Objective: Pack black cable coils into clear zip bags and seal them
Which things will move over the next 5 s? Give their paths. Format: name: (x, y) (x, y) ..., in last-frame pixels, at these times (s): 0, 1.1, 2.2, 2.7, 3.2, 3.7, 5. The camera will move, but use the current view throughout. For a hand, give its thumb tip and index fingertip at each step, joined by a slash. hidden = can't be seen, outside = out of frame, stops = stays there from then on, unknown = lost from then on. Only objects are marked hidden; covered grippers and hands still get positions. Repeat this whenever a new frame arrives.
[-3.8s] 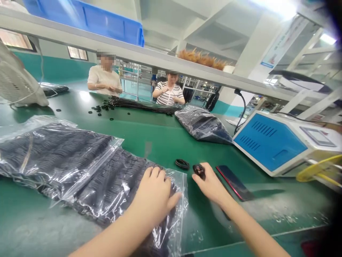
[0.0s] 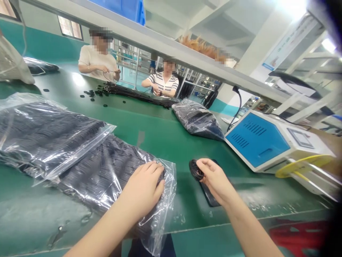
clear zip bag of black cable coils: (113, 182) (115, 181) (117, 180) (116, 177) (126, 183) (126, 186) (121, 183)
black cable coil: (196, 171) (187, 187) (183, 184) (183, 180) (185, 174) (179, 172) hidden
left hand: (163, 179)/(165, 170) (163, 180)/(165, 169) (170, 186)/(169, 177) (165, 177)/(168, 175) (175, 164)/(169, 161) (178, 163)/(170, 159) (158, 167)/(159, 163)
right hand: (197, 161)/(198, 164) (193, 191)/(188, 181) (186, 188)/(183, 180) (184, 183)/(182, 176) (187, 177)/(184, 171) (181, 176)/(179, 169) (171, 171)/(170, 166)

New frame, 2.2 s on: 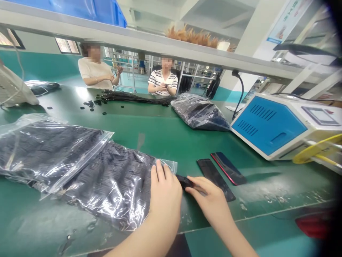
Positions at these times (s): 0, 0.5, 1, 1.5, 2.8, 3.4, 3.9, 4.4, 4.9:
clear zip bag of black cable coils: (118, 186) (116, 183) (126, 188) (126, 191) (122, 189) (121, 187) (121, 185) stops
black cable coil: (185, 183) (186, 178) (187, 172) (181, 172) hidden hidden hidden hidden hidden
left hand: (172, 186)/(171, 177) (166, 178)/(169, 175) (175, 163)/(169, 161) (178, 162)/(170, 158) (158, 169)/(159, 164) (156, 171)/(159, 166) (169, 176)/(167, 170) (175, 174)/(175, 170) (177, 173)/(176, 172)
right hand: (189, 187)/(186, 178) (187, 182)/(184, 175) (188, 176)/(185, 169) (182, 175)/(180, 168) (173, 171)/(172, 165) (169, 168)/(170, 165) (170, 168)/(165, 164) (174, 165)/(170, 164) (173, 170)/(163, 159)

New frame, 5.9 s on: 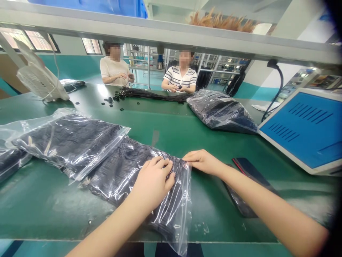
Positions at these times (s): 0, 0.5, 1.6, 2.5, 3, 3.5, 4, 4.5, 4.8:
clear zip bag of black cable coils: (138, 182) (136, 184) (143, 211) (134, 141) (150, 201) (148, 194) (147, 175) (147, 170) (147, 168)
left hand: (173, 172)/(173, 165) (174, 174)/(177, 166) outside (58, 17)/(63, 29) outside (128, 256)/(130, 232) (129, 214)/(129, 197) (138, 207)/(142, 197) (141, 206)/(142, 199)
right hand: (185, 165)/(180, 164) (187, 161)/(184, 164) (208, 214)/(221, 228) (211, 72)/(248, 75) (206, 242)/outside (181, 242)/(177, 212) (154, 212)/(154, 187) (153, 199)/(146, 189) (148, 203)/(147, 187)

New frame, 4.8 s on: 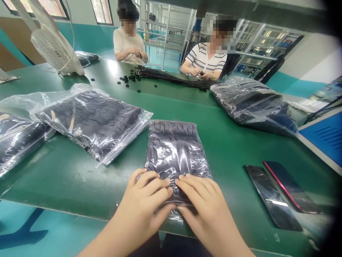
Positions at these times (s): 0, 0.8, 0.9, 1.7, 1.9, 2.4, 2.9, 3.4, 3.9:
clear zip bag of black cable coils: (175, 161) (175, 164) (174, 164) (175, 164) (176, 165) (178, 161) (178, 161) (178, 162) (182, 167)
left hand: (170, 201)/(173, 194) (152, 206)/(161, 193) (152, 203)/(164, 187) (168, 204)/(171, 182) (177, 201)/(180, 184) (174, 198)/(182, 182) (170, 195)/(183, 182) (184, 196)/(191, 180) (165, 210)/(177, 206)
right hand: (180, 199)/(177, 182) (179, 202)/(175, 181) (180, 200)/(175, 178) (177, 198)/(175, 172) (183, 198)/(176, 174) (194, 197)/(181, 175) (196, 198)/(182, 177) (199, 196)/(194, 174) (222, 211)/(217, 199)

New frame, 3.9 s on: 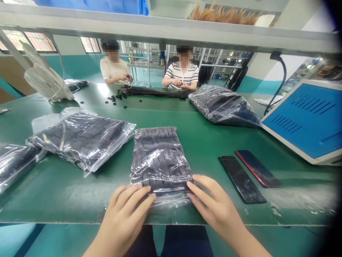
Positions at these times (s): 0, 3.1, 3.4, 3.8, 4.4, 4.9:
clear zip bag of black cable coils: (159, 163) (160, 179) (160, 181) (158, 181) (161, 180) (159, 174)
left hand: (146, 200)/(154, 194) (195, 205)/(192, 187) (194, 200)/(189, 181) (193, 204)/(194, 189) (191, 213)/(189, 193) (168, 200)/(175, 186)

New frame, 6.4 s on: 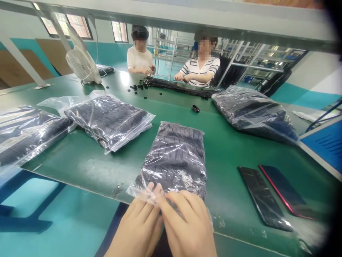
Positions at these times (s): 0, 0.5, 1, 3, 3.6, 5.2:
clear zip bag of black cable coils: (176, 164) (177, 165) (177, 167) (184, 177) stops
left hand: (160, 216)/(167, 200) (161, 221)/(167, 199) (158, 213)/(160, 188) (144, 215)/(143, 233) (144, 214)/(139, 236) (149, 214)/(142, 235)
right hand: (171, 209)/(159, 195) (170, 209)/(159, 203) (166, 211)/(155, 202) (153, 219)/(145, 240) (149, 214)/(155, 233) (149, 214)/(153, 240)

